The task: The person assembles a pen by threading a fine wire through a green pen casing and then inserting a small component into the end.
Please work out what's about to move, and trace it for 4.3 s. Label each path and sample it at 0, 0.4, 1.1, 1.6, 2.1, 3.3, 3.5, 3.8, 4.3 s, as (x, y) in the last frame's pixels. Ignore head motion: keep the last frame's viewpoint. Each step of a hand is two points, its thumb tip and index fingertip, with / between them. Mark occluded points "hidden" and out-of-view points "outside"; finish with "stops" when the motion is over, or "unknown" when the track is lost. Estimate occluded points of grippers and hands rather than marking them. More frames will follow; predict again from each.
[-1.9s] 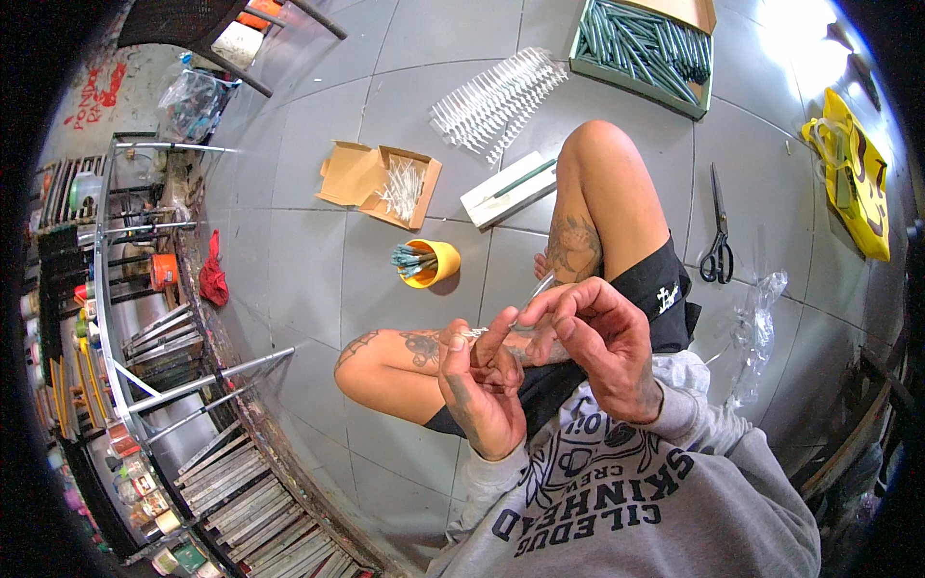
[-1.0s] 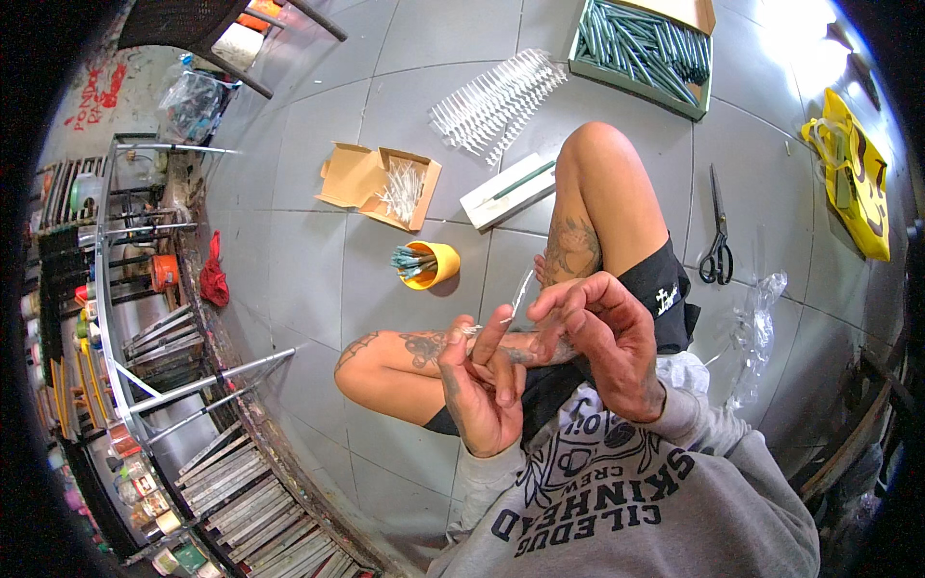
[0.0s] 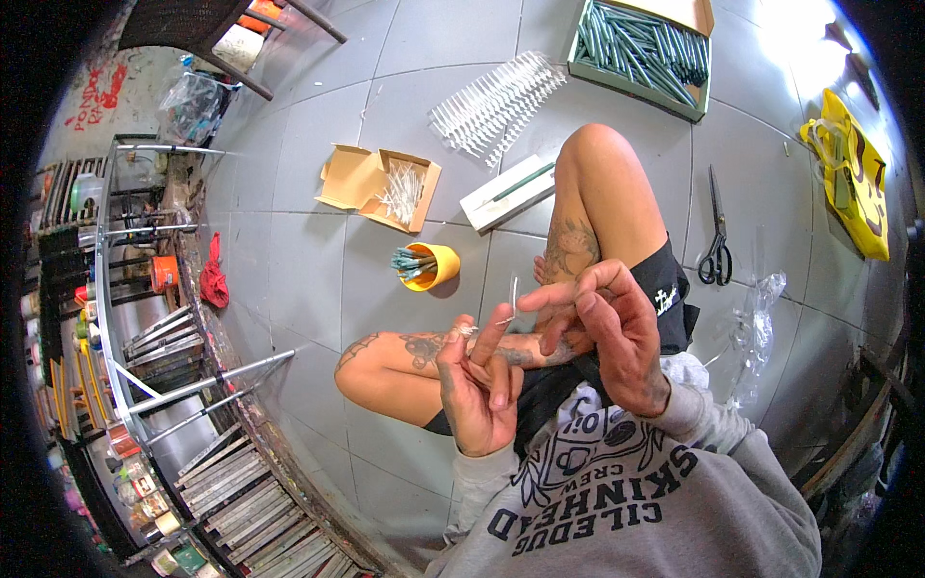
right hand: (593, 291)/(581, 290) (602, 283)/(585, 280) (609, 273)/(594, 274) (610, 271)/(595, 275) (610, 269)/(596, 272) (614, 263)/(600, 270) (614, 264)/(602, 269) (617, 261)/(605, 266) (624, 256)/(609, 265)

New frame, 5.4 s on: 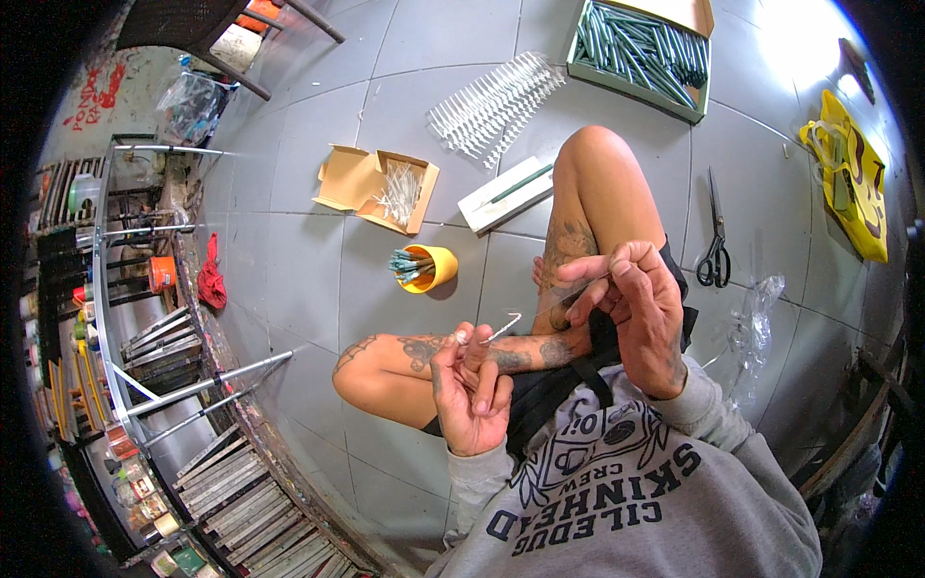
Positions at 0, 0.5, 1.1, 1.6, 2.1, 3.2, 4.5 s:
clear sticker strip with white print: (500, 331) (500, 330) (499, 328) (498, 329) (496, 329) (461, 320) (509, 386)
right hand: (629, 256)/(614, 262) (631, 254)/(616, 260) (634, 250)/(620, 257) (636, 248)/(623, 256) (638, 249)/(623, 256) (701, 244)/(703, 233) (490, 377)/(477, 375)

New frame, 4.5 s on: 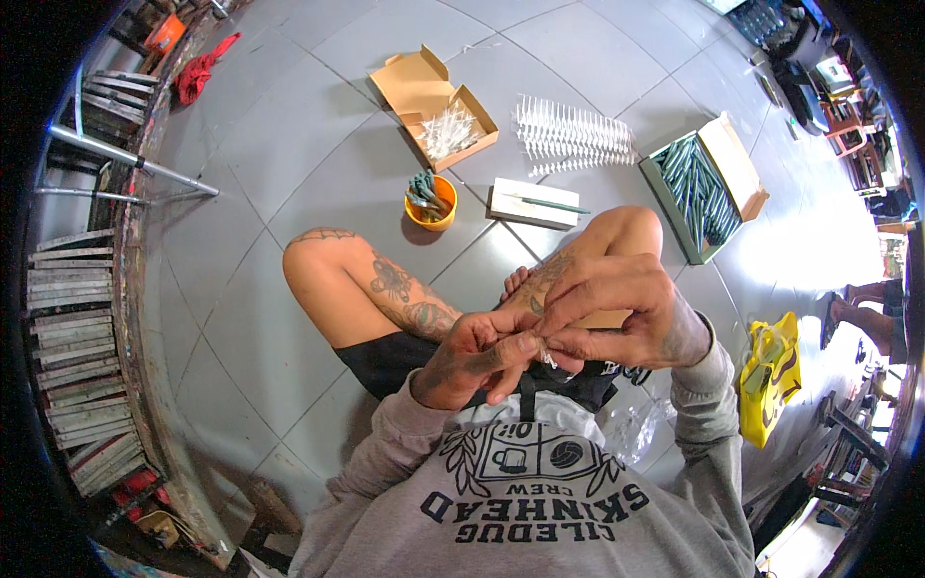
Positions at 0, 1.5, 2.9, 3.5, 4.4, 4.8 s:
clear sticker strip with white print: (546, 354) (556, 353) (636, 173) (653, 174) (623, 77) (642, 8)
left hand: (528, 338)/(556, 338) (524, 334)/(553, 337) (575, 167)/(581, 156) (598, 178)/(598, 164) (595, 28)/outside outside
right hand: (561, 336)/(554, 327) (578, 341)/(579, 331) (731, 159)/(735, 142) (735, 164)/(744, 151) (664, 129)/(647, 130) (651, 166)/(645, 113)

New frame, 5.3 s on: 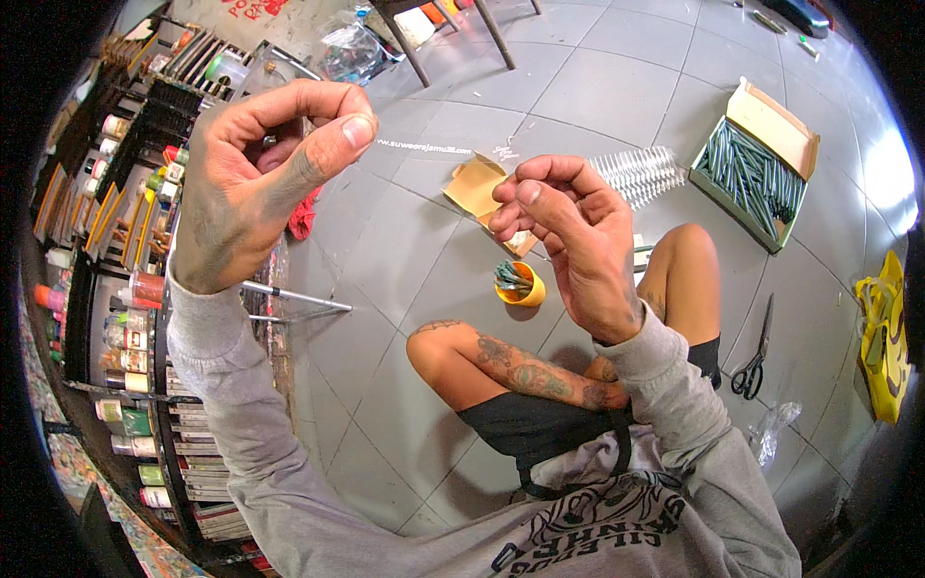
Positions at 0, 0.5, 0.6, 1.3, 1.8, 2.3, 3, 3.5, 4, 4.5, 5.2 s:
clear sticker strip with white print: (441, 149) (454, 150) (454, 155) (627, 259) (633, 266) (633, 259) (636, 257) (634, 254) stops
left hand: (359, 134)/(353, 128) (372, 131)/(369, 133) (374, 134)/(370, 136) (601, 247)/(595, 250) (611, 259)/(603, 268) (611, 257)/(600, 267) (619, 248)/(607, 258) (615, 247)/(609, 253) (614, 249)/(608, 256) (612, 250)/(606, 256) (608, 256)/(607, 265)
right hand: (530, 186)/(522, 169) (536, 184)/(529, 178) (540, 186)/(535, 180) (663, 248)/(660, 251) (662, 267)/(663, 270) (659, 261)/(661, 261) (662, 254)/(662, 253) (661, 251)/(661, 256) (661, 251)/(661, 252) (661, 252)/(662, 254) (654, 255)/(653, 256)

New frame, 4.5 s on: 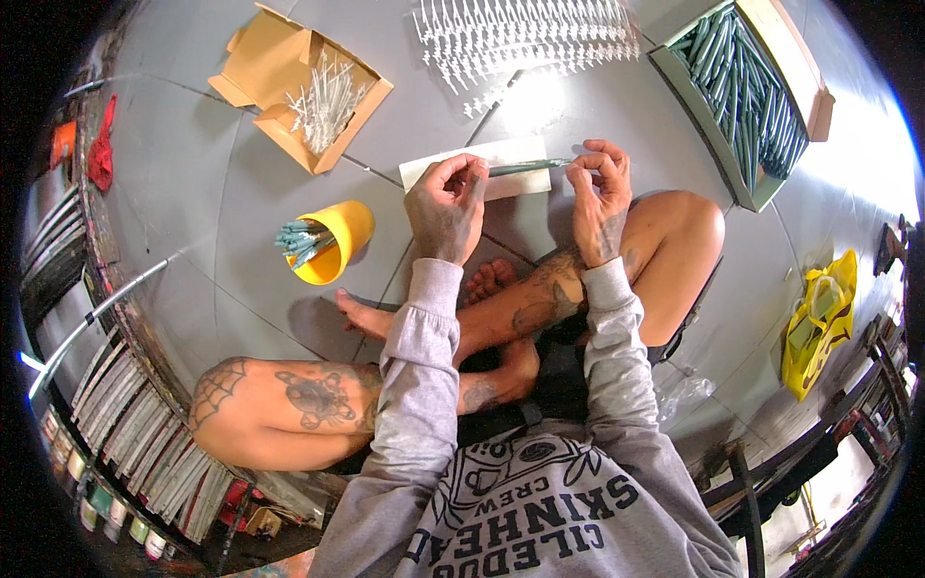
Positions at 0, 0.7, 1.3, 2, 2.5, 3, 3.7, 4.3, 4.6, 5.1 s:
left hand: (486, 162)/(475, 164) (478, 169)/(476, 174) (480, 169)/(475, 177) (473, 173)/(467, 180) (474, 179)/(470, 182) (475, 180)/(470, 178) (481, 184)/(468, 180) stops
right hand: (575, 167)/(577, 170) (562, 172)/(561, 173) (571, 160)/(573, 166) (559, 167)/(564, 173) (559, 167)/(561, 175) (558, 163)/(561, 174) stops

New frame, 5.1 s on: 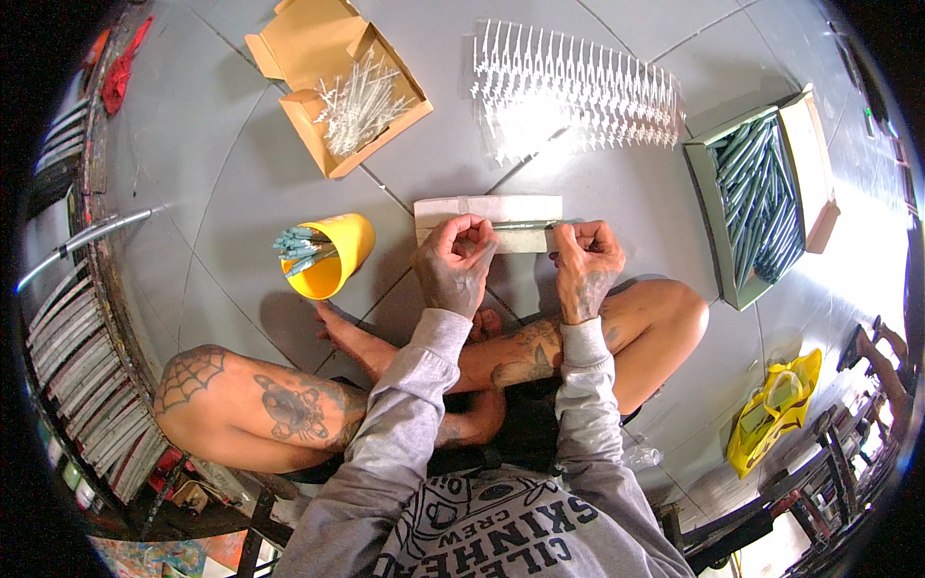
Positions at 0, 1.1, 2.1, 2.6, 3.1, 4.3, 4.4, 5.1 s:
clear sticker strip with white print: (525, 224) (522, 221) (515, 222) (532, 214) (533, 326) outside outside outside
green pen: (528, 224) (528, 224) (527, 223) (540, 217) (537, 340) outside outside outside
left hand: (492, 230)/(482, 223) (493, 220)/(477, 217) (495, 220)/(481, 220) (488, 206)/(479, 205) (577, 429)/(584, 356) outside outside outside
right hand: (565, 225)/(569, 240) (564, 220)/(568, 237) (547, 214)/(559, 214) (596, 222)/(597, 217) (598, 399)/(609, 369) outside outside outside

